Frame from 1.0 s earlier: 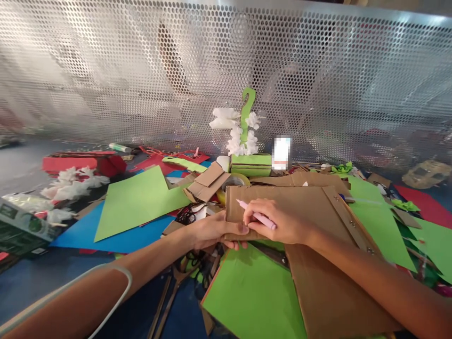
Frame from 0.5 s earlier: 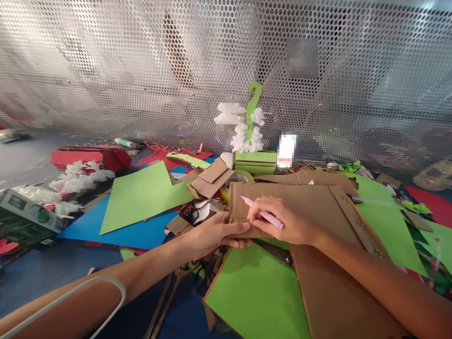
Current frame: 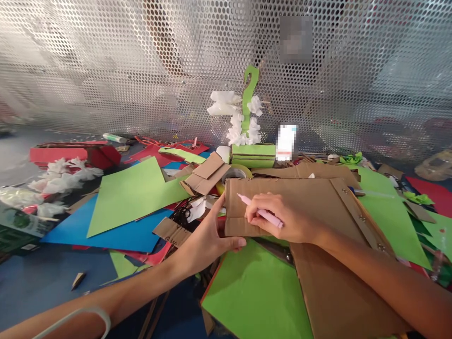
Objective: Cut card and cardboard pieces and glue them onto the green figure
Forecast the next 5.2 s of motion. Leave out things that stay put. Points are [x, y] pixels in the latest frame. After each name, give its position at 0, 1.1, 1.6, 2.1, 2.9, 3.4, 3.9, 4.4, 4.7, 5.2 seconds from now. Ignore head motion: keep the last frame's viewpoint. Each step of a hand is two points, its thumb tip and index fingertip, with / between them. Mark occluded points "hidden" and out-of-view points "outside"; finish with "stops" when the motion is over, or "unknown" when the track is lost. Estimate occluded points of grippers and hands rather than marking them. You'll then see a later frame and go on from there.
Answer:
pink pen: [261, 211] [268, 202] [276, 213] [276, 213] [275, 213] [276, 210] [278, 208] [246, 187] [242, 194] [242, 201]
small cardboard strip: [247, 227] [251, 226] [249, 224] [250, 224] stops
left hand: [248, 238]/[230, 196] [246, 239]/[241, 228] [245, 237]/[240, 225] [244, 236]/[242, 225] [244, 227]/[239, 225] [244, 222]/[237, 202] [243, 218]/[227, 190] [241, 217]/[228, 190] [242, 218]/[229, 191] [241, 217]/[231, 192]
right hand: [251, 221]/[253, 224] [260, 219]/[260, 216] [277, 235]/[269, 224] [279, 234]/[271, 226] [278, 231]/[272, 226] [280, 230]/[273, 225] [275, 239]/[267, 218] [244, 193]/[233, 197] [235, 201]/[233, 204] [232, 210]/[228, 212]

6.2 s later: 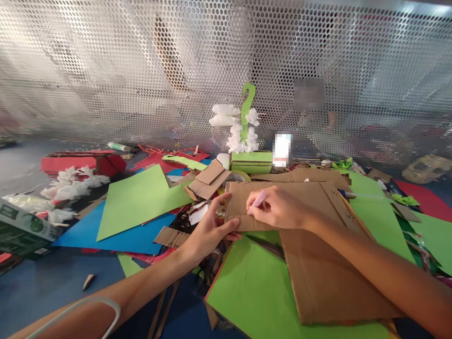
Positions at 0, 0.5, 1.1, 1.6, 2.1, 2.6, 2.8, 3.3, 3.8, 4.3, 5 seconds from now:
pink pen: [258, 201] [276, 201] [289, 203] [279, 218] [278, 219] [289, 195] [284, 200] [283, 200] [288, 197] stops
left hand: [242, 219]/[231, 197] [244, 218]/[229, 196] [241, 217]/[230, 198] [240, 219]/[231, 202] [239, 220]/[238, 220] stops
right hand: [252, 211]/[251, 218] [269, 211]/[268, 218] [281, 210]/[273, 212] [276, 230]/[264, 220] [274, 231]/[263, 220] [280, 201]/[275, 206] [275, 207]/[272, 213] [274, 208]/[272, 214] [280, 206]/[280, 214] stops

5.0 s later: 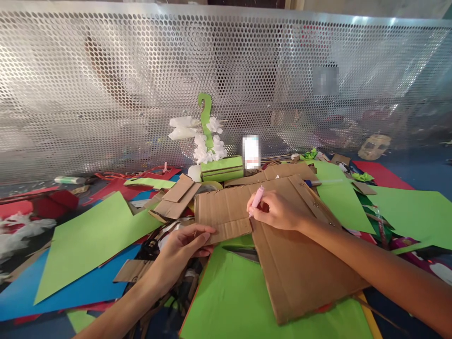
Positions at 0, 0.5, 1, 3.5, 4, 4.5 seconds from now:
pink pen: [256, 200] [228, 211] [204, 214] [265, 188] [277, 188] [320, 276]
large L-shaped cardboard sheet: [282, 227] [283, 227] [282, 226] [284, 227] [282, 229] [212, 126]
small cardboard strip: [225, 231] [226, 231] [224, 234] [185, 255] stops
left hand: [211, 232]/[213, 233] [211, 232]/[206, 217] [210, 234]/[206, 217] [187, 220]/[180, 219] [211, 197]/[204, 206] [148, 182]/[156, 180]
right hand: [251, 212]/[251, 218] [220, 221]/[219, 226] [199, 226]/[196, 228] [258, 193]/[256, 198] [270, 187]/[269, 190] [294, 254]/[274, 249]

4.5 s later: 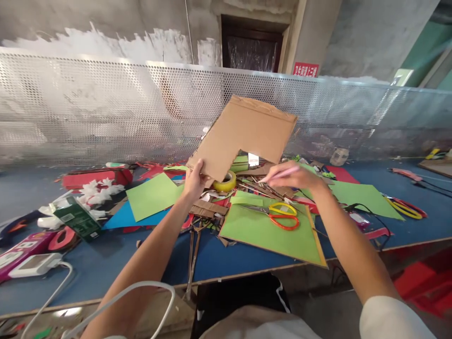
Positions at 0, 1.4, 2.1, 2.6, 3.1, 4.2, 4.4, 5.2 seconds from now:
pink pen: [280, 174] hidden [232, 196] stops
large L-shaped cardboard sheet: [242, 134] [238, 143] [187, 133] [175, 133] [189, 134] [195, 135] stops
orange and yellow scissors: [272, 213] [272, 213] [274, 204] [260, 192] stops
left hand: [204, 160]/[204, 161] [230, 183]/[226, 177] [211, 172]/[204, 169] [208, 171]/[199, 170] [213, 174]/[205, 171] [216, 175]/[210, 172] stops
right hand: [275, 182]/[268, 181] [257, 182]/[251, 176] [277, 209]/[270, 201] [256, 200]/[256, 195] [255, 195]/[250, 193] [251, 197]/[249, 193] unknown

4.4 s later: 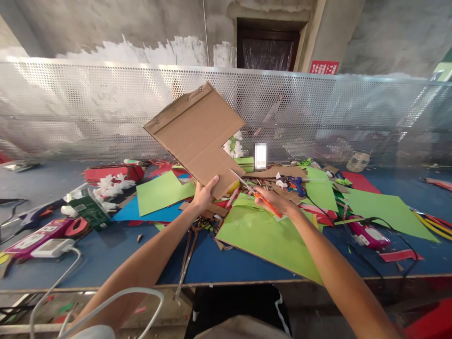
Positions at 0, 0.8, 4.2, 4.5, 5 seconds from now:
large L-shaped cardboard sheet: [197, 134] [198, 136] [208, 184] [208, 183] [195, 158]
orange and yellow scissors: [258, 196] [258, 195] [281, 206] [279, 207] [275, 203]
left hand: [217, 176]/[212, 173] [217, 176]/[212, 172] [215, 206]/[210, 218] [208, 202]/[213, 211] [221, 193]/[217, 187]

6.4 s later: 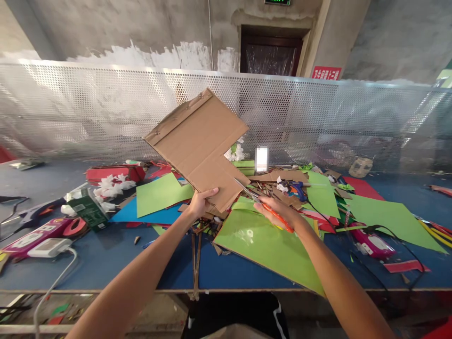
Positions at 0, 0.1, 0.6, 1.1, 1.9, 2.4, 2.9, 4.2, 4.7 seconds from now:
large L-shaped cardboard sheet: [199, 142] [199, 142] [199, 144] [197, 140] [199, 143] [202, 147] [204, 145] [206, 151] [205, 154]
right hand: [254, 207]/[262, 212] [253, 207]/[262, 212] [249, 203]/[259, 212] [247, 206]/[257, 213] [245, 206]/[256, 214] [245, 206]/[257, 214] [246, 205]/[259, 214] [247, 206]/[262, 215] [249, 206]/[256, 202]

